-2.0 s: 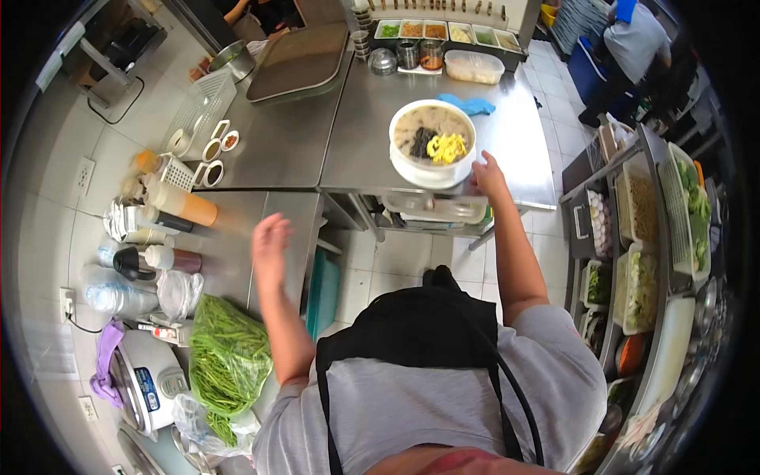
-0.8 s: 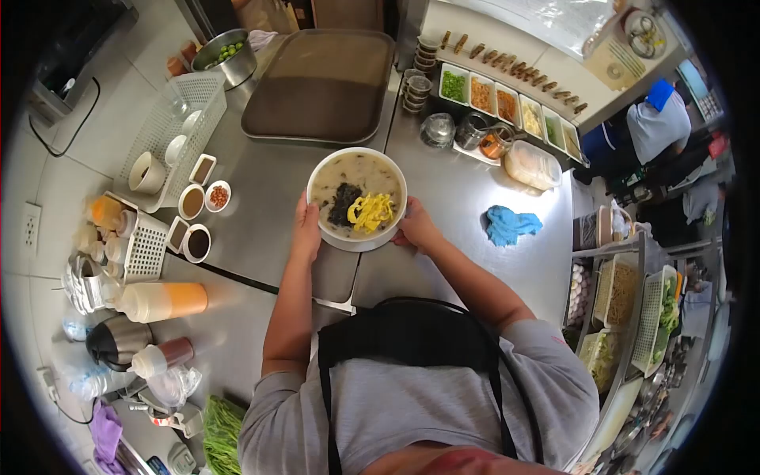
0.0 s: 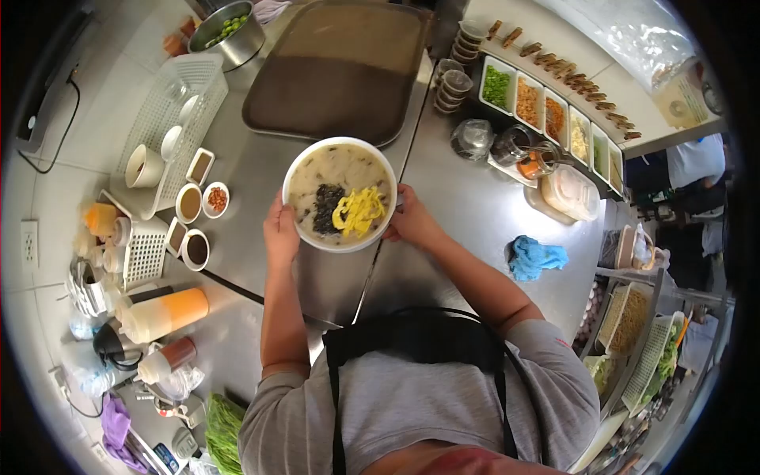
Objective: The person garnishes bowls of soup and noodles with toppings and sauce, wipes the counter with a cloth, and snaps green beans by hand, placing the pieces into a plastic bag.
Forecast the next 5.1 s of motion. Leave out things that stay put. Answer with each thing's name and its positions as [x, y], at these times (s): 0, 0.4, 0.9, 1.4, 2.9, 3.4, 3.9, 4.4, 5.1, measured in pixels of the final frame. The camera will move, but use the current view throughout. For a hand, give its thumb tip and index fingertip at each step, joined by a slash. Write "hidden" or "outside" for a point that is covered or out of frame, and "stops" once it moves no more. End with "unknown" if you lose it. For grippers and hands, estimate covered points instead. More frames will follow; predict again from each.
pinch of chopped green onions: hidden hidden hidden [373, 136] [333, 190] stops
left hand: [287, 207]/[288, 190] [278, 219]/[290, 198] [279, 220]/[284, 202] [281, 221]/[287, 206] [281, 220]/[292, 210] [282, 217]/[290, 207] [283, 217]/[292, 209] [284, 221]/[289, 210] [283, 219]/[295, 215]
right hand: [389, 215]/[393, 191] [494, 83]/[490, 79] [496, 76]/[495, 74] [379, 144]/[364, 135] [523, 105]/[526, 99] [496, 75]/[487, 64] [329, 161]/[334, 155] [478, 225]/[492, 177] [530, 258]/[539, 254]

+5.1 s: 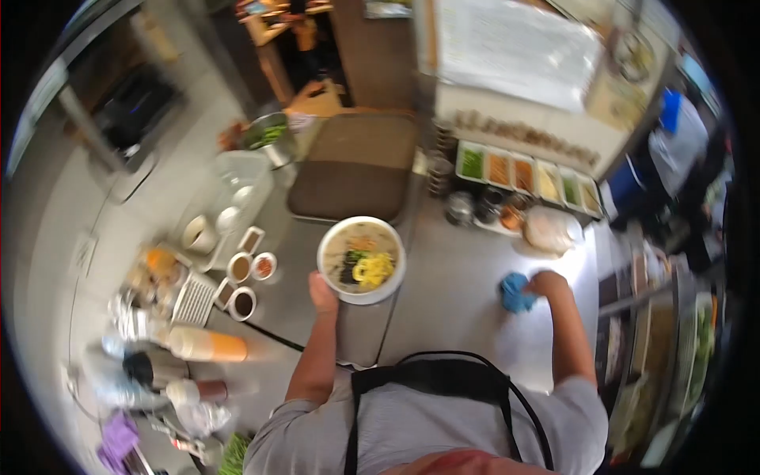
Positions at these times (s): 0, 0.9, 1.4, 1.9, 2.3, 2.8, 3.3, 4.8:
wooden clothespin: hidden [537, 129] [405, 236] [401, 245] stops
paper order ticket: hidden hidden hidden hidden [54, 101] [42, 153] [40, 199] [107, 298]
left hand: [319, 274]/[328, 275] [324, 269]/[329, 271] [316, 273]/[327, 273] [50, 115]/[51, 118] [48, 113]/[48, 114] [36, 177]/[35, 179] [35, 223]/[35, 222] [95, 299]/[101, 306]
right hand: [524, 291]/[533, 287] [541, 134]/[543, 130] [411, 228]/[411, 233] [432, 258]/[430, 258] [431, 258]/[431, 258] [429, 259]/[427, 258] stops

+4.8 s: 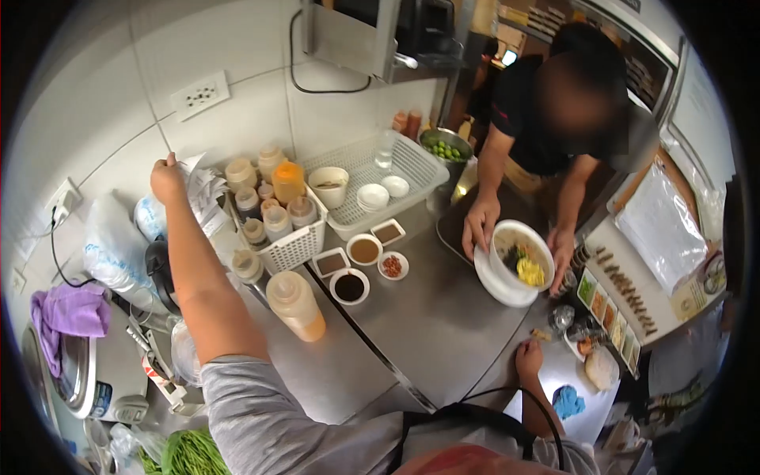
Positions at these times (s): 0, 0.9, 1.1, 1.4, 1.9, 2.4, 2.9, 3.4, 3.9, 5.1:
blue cloth: [568, 401] [568, 401] [568, 401] [568, 401] [568, 401] [568, 401] [584, 392] [611, 437] [599, 433] [556, 416]
white bowl of noodles: hidden [597, 439] [597, 439] [597, 439] [597, 439] [597, 439] [597, 439] [592, 448] [566, 425] [544, 402]
wooden clothespin: [540, 335] [557, 342] [556, 339] [590, 331] [641, 300] hidden hidden hidden hidden hidden
left hand: [175, 153]/[173, 166] [255, 145]/[229, 111] [393, 227]/[387, 202] [489, 353]/[486, 345] [493, 360]/[492, 356] [491, 359]/[490, 357] [545, 420]/[546, 411] [567, 441]/[568, 429] [537, 396]/[537, 393] [497, 370]/[494, 376]
right hand: [525, 346]/[526, 345] [551, 340]/[553, 333] [548, 340]/[548, 337] [580, 329]/[580, 325] [635, 300]/[634, 299] [609, 333]/[614, 327] [593, 388]/[595, 379] [624, 427]/[627, 434] [615, 424]/[612, 424] [562, 385]/[562, 382]

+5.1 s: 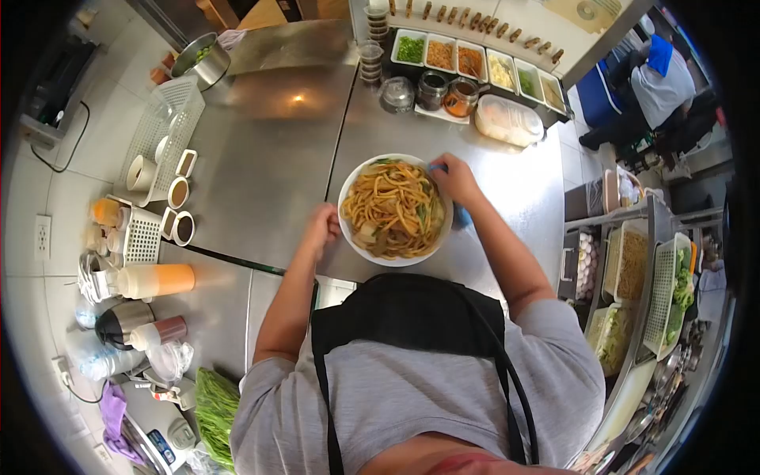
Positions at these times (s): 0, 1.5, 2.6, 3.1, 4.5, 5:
blue cloth: [457, 209] [402, 217] [427, 214] stops
white bowl of noodles: [394, 209] [357, 160] [336, 152] stops
left hand: [327, 201]/[335, 207] [306, 166]/[313, 168] [289, 173]/[291, 167] [288, 172]/[291, 166] [290, 172]/[293, 173] [286, 172]/[290, 167]
right hand: [433, 170]/[434, 165] [397, 187]/[400, 188] [405, 49]/[408, 50] [340, 108]/[334, 105] [453, 58]/[457, 58] [344, 114]/[339, 113]

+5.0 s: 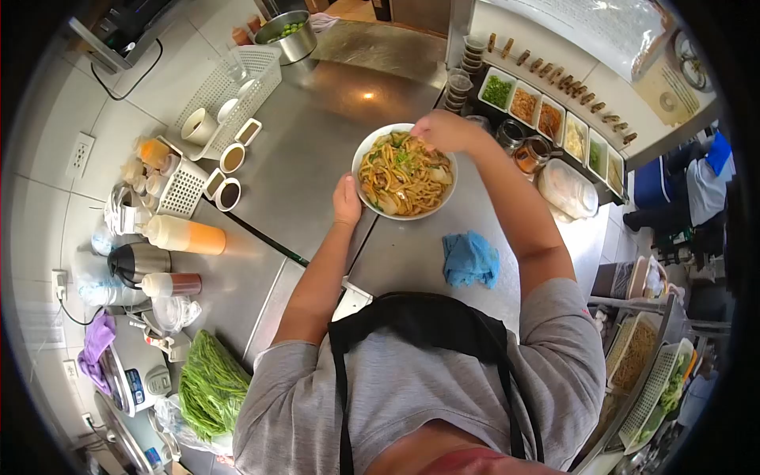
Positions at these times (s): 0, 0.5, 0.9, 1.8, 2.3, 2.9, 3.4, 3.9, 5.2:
blue cloth: [470, 259] [470, 259] [462, 254] [457, 302] [598, 253] [568, 255] stops
wooden clothespin: hidden hidden hidden hidden hidden [590, 97] [448, 124] [440, 127] [440, 127]
left hand: [350, 177]/[354, 172] [395, 252]/[385, 223] [403, 297]/[407, 269] [339, 257]/[337, 246] [360, 250]/[346, 236] [361, 248]/[354, 239] [359, 247]/[353, 239] [364, 248]/[342, 230] [315, 362]/[313, 344]
right hand: [423, 140]/[418, 137] [437, 185]/[434, 157] [473, 246]/[469, 232] [463, 327]/[455, 324] [608, 233]/[605, 229] [592, 100]/[595, 95] [456, 113]/[458, 115] [562, 188]/[571, 179] [441, 201]/[443, 196]

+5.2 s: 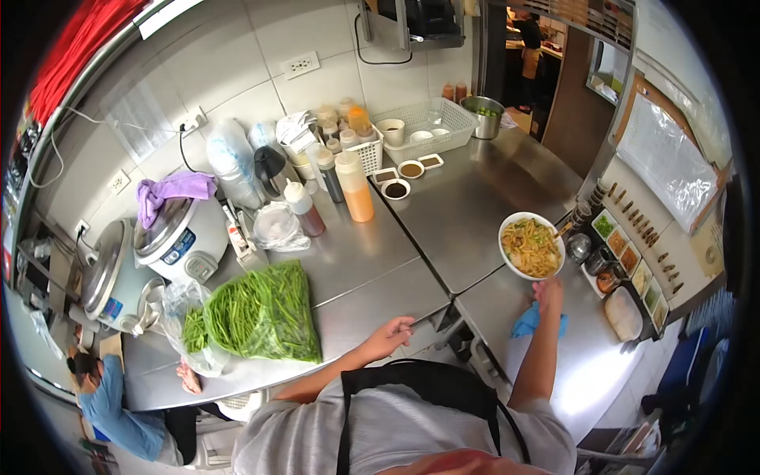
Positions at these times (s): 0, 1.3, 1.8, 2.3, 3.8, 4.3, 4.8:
small white sauce dish: [420, 138] [420, 138] [420, 138] [420, 136] [422, 188] [422, 188] hidden
orange sauce squeeze bottle: [354, 186] [354, 186] [354, 186] [354, 186] [354, 191] [405, 157] [384, 206]
left hand: [408, 334]/[414, 321] [350, 320]/[344, 308] [347, 311]/[344, 301] [344, 263]/[342, 259] [340, 266]/[338, 267] stops
right hand: [548, 274]/[548, 274] [389, 306]/[394, 308] [398, 224]/[393, 219] [408, 135]/[408, 136] [338, 182]/[340, 146] [430, 140]/[423, 131] [375, 200]/[374, 164]

